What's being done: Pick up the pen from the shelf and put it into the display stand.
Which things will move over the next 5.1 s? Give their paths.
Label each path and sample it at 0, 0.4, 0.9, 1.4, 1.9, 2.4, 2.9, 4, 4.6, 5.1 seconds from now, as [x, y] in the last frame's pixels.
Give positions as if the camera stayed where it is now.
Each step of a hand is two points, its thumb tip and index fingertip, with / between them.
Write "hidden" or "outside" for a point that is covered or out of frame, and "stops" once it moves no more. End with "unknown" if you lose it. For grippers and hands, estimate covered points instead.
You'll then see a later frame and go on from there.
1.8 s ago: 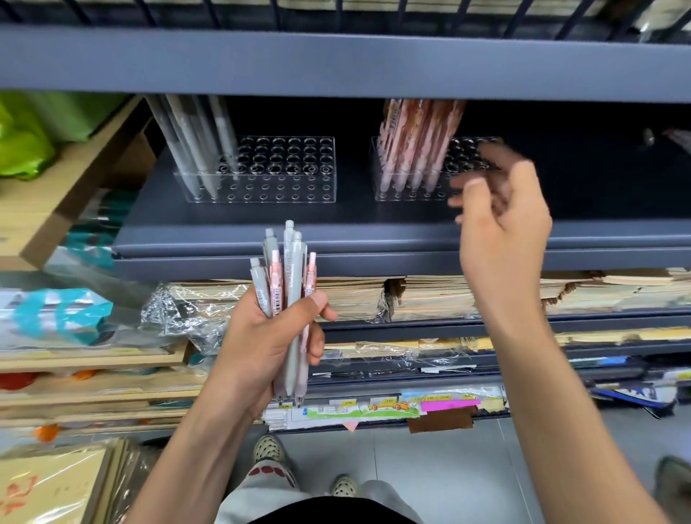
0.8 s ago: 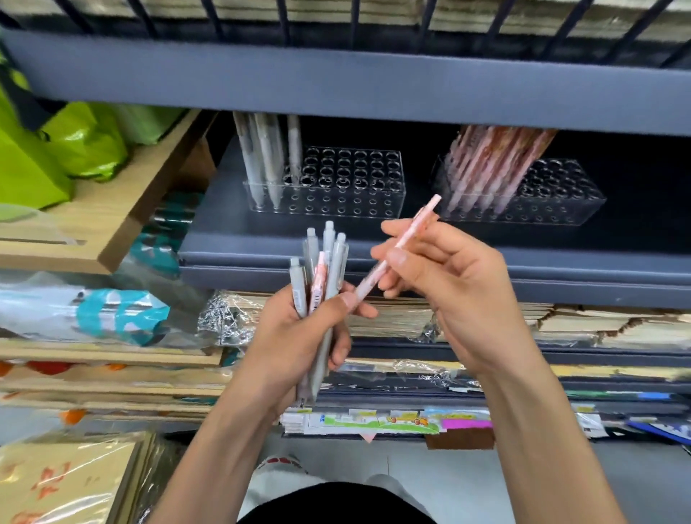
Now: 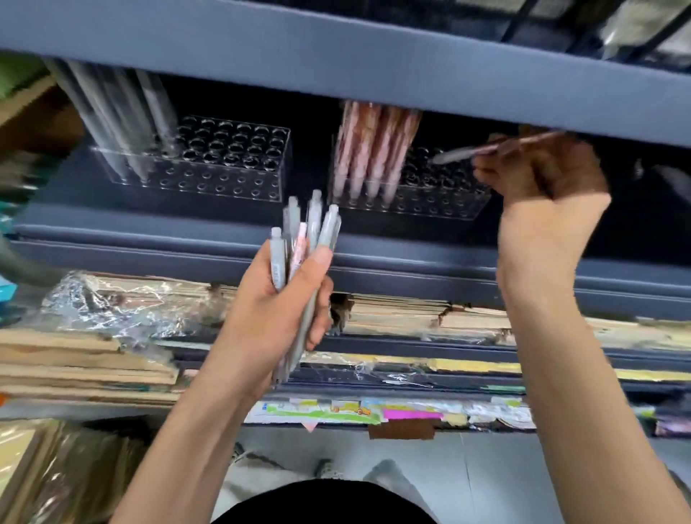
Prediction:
bunch of grey and pink pens: [301, 279] [317, 288] [327, 306] [355, 319] [238, 320] [55, 281] outside [8, 251] outside outside
pink patterned pen: [499, 147] [422, 135] [415, 139] [423, 140] stops
grey pen: [315, 281] [339, 299] [350, 315] [380, 327] [317, 247] [165, 113] [148, 112] hidden hidden hidden
grey pen: [311, 259] [327, 273] [335, 285] [367, 297] [257, 302] [87, 268] [47, 223] [111, 177] [148, 111] [136, 126]
pink patterned pen: [294, 276] [311, 288] [319, 303] [354, 313] [238, 320] [55, 281] [2, 249] [20, 270] [0, 268] outside
grey pen: hidden [305, 271] [310, 288] [342, 302] [223, 310] [37, 267] outside [8, 237] outside outside
grey pen: [280, 286] [292, 299] [298, 319] [334, 333] [220, 338] [40, 301] outside outside outside outside
left hand: [326, 245]/[318, 264] [356, 269]/[353, 297] [366, 288]/[355, 293] [390, 294]/[393, 306] [268, 284]/[279, 295] [68, 250]/[71, 266] [17, 204]/[69, 238] [49, 210]/[64, 258] [23, 214]/[50, 228] [10, 212]/[42, 226]
right hand: [499, 158]/[509, 146] [440, 117]/[421, 120] [438, 119]/[440, 105] [406, 261]/[400, 255] [330, 228]/[330, 216] [195, 111]/[204, 94] [152, 82]/[171, 82] [111, 172]/[104, 144] [153, 91]/[177, 94] [129, 96]/[150, 93]

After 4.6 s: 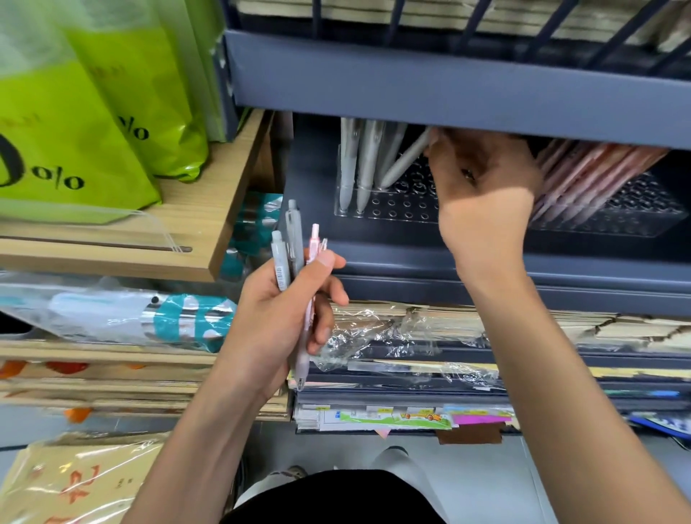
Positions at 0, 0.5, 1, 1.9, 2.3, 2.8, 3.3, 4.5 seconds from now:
bunch of grey and pink pens: [299, 286] [291, 284] [315, 294] [586, 341] [608, 364] [637, 370] [582, 334] hidden
grey pen: [410, 154] [389, 167] stops
pink patterned pen: [308, 303] [298, 301] [326, 311] [675, 273] outside [658, 166] [633, 178] outside
grey pen: [297, 272] [290, 271] [315, 284] [591, 333] [609, 354] [641, 354] [589, 317] [645, 287]
grey pen: [285, 290] [276, 290] [302, 302] [611, 359] [627, 385] [655, 394] [589, 355] [626, 377]
left hand: [325, 253]/[342, 264] [320, 252]/[338, 263] [351, 264]/[347, 284] [615, 308]/[622, 338] [636, 321]/[602, 333] [652, 332]/[646, 337] [593, 305]/[579, 309] [627, 319]/[615, 323]
right hand: [436, 139]/[436, 138] [403, 143]/[404, 137] [405, 155]/[415, 125] [665, 252]/[650, 248] outside [682, 134]/[669, 116] [644, 142]/[626, 133] [666, 266]/[652, 225]

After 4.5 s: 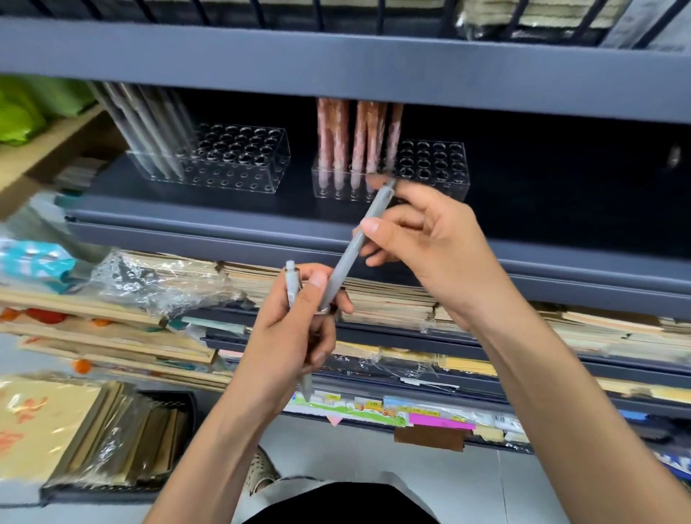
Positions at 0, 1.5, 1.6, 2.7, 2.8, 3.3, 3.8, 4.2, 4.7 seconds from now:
grey pen: [299, 326] [80, 221] [81, 212] [173, 110] [168, 109] [175, 126] [130, 117] hidden hidden
left hand: [319, 273]/[338, 282] [93, 223]/[119, 217] [101, 223]/[118, 221] [149, 224]/[143, 193] [147, 223]/[143, 193] [148, 223]/[142, 193] [92, 251]/[113, 244] [265, 426]/[272, 431] [413, 498]/[417, 508]
right hand: [366, 224]/[367, 185] [156, 119]/[152, 123] [116, 170]/[114, 172] [196, 98]/[218, 105] [190, 91]/[211, 89] [182, 101]/[211, 96] [265, 207]/[259, 193] outside outside

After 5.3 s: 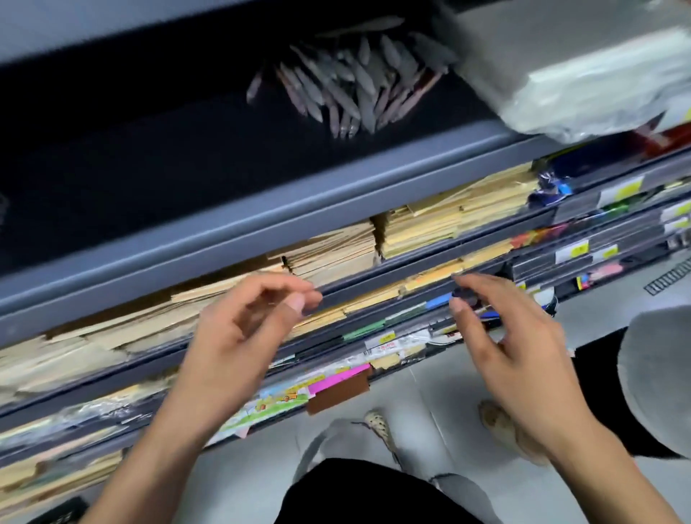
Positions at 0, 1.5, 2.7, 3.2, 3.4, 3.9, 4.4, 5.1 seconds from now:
bunch of pink and grey pens: [318, 86] [315, 90] [243, 104] [237, 108] [238, 108] [244, 110] [259, 108] [225, 113]
left hand: [307, 299]/[315, 292] [336, 92]/[331, 108] [243, 134]/[223, 91] [251, 133]/[237, 99] [240, 134]/[225, 114] [259, 131]/[222, 84] [289, 123]/[255, 84] [228, 144]/[216, 147]
right hand: [456, 308]/[451, 279] [387, 110]/[389, 67] [320, 86]/[300, 50] [269, 91]/[231, 57] [255, 95]/[230, 67] [269, 113]/[256, 81] [300, 96]/[298, 85] [310, 89]/[313, 72]

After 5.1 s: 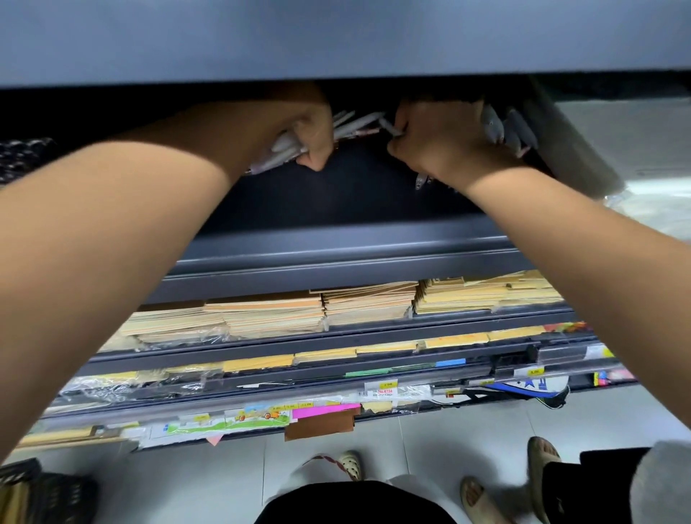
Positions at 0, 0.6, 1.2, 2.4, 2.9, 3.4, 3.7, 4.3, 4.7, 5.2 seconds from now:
bunch of pink and grey pens: [308, 140] [296, 145] [293, 249] outside outside outside outside outside outside outside
grey pen: [391, 127] [433, 142] [478, 214] outside outside outside outside outside outside outside
grey pen: hidden [346, 113] [285, 181] outside outside outside outside outside outside outside
left hand: [300, 169]/[288, 168] [308, 160]/[306, 165] [329, 280]/[319, 282] outside outside outside outside outside outside outside
right hand: [393, 137]/[399, 120] [443, 146]/[447, 146] [466, 258]/[451, 236] outside outside outside outside outside outside outside

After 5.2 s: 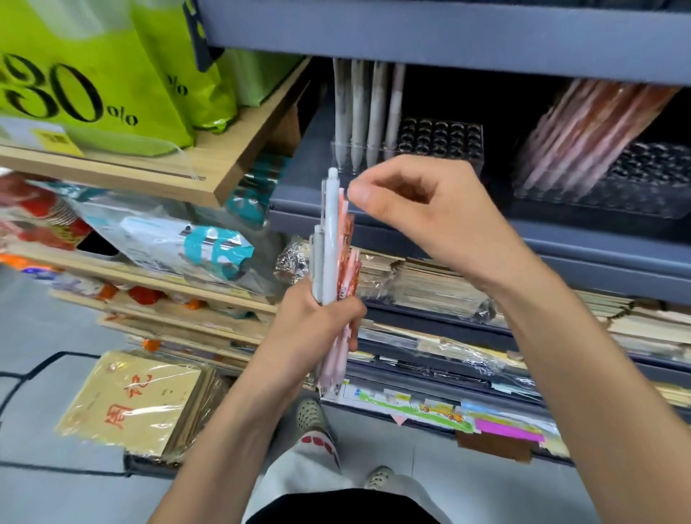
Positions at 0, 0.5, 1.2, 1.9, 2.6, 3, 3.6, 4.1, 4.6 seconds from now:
bunch of pink and grey pens: [334, 283] [354, 289] [324, 257] [322, 267] [323, 275] [327, 275] [399, 266] [472, 265] [474, 262]
grey pen: [330, 238] [370, 231] [429, 124] [393, 114] [390, 121] stops
pink patterned pen: hidden hidden hidden hidden hidden hidden [439, 276] [593, 241] [688, 135]
left hand: [360, 315]/[353, 313] [380, 308]/[371, 300] [352, 272]/[349, 264] [348, 282]/[343, 273] [352, 288]/[344, 278] [356, 291]/[349, 285] [437, 275]/[441, 283] [514, 280]/[514, 285] [515, 266]/[508, 280]
right hand: [350, 191]/[350, 197] [375, 200]/[381, 202] [485, 94]/[478, 81] [411, 73]/[414, 92] [396, 74]/[406, 88] [417, 99]/[413, 105] [466, 230]/[462, 229] [581, 239]/[581, 225] outside

